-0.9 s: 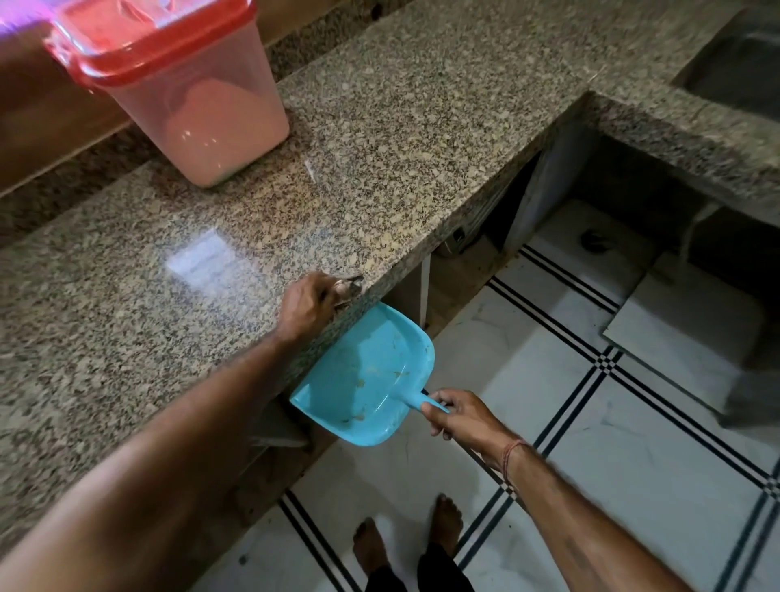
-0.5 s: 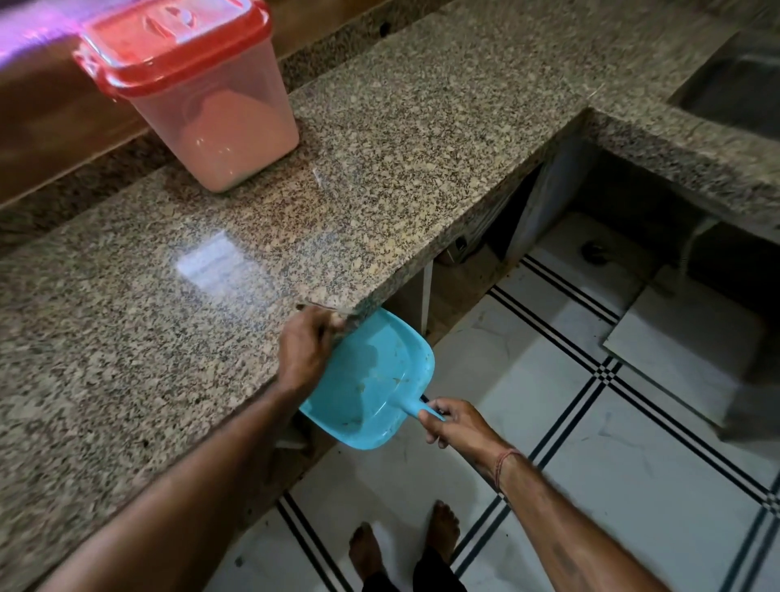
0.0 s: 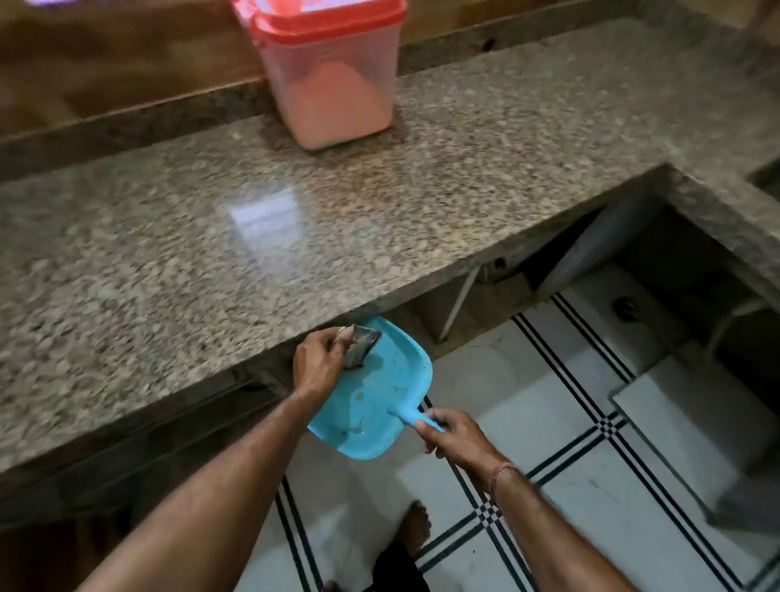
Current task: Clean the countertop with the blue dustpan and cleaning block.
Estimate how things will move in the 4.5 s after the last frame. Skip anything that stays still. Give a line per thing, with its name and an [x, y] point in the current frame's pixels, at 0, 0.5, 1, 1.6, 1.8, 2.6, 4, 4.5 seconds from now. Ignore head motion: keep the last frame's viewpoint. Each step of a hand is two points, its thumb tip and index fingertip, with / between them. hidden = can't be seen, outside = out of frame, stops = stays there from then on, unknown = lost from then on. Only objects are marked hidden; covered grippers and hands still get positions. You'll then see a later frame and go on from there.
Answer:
blue plastic dustpan: [375, 392] [201, 549] outside outside outside outside stops
grey cleaning block: [360, 345] outside outside outside outside outside outside [16, 406]
left hand: [348, 330]/[352, 341] outside outside outside outside outside outside [12, 434]/outside
right hand: [418, 424]/[418, 433] outside outside outside outside outside outside [46, 400]/[39, 385]

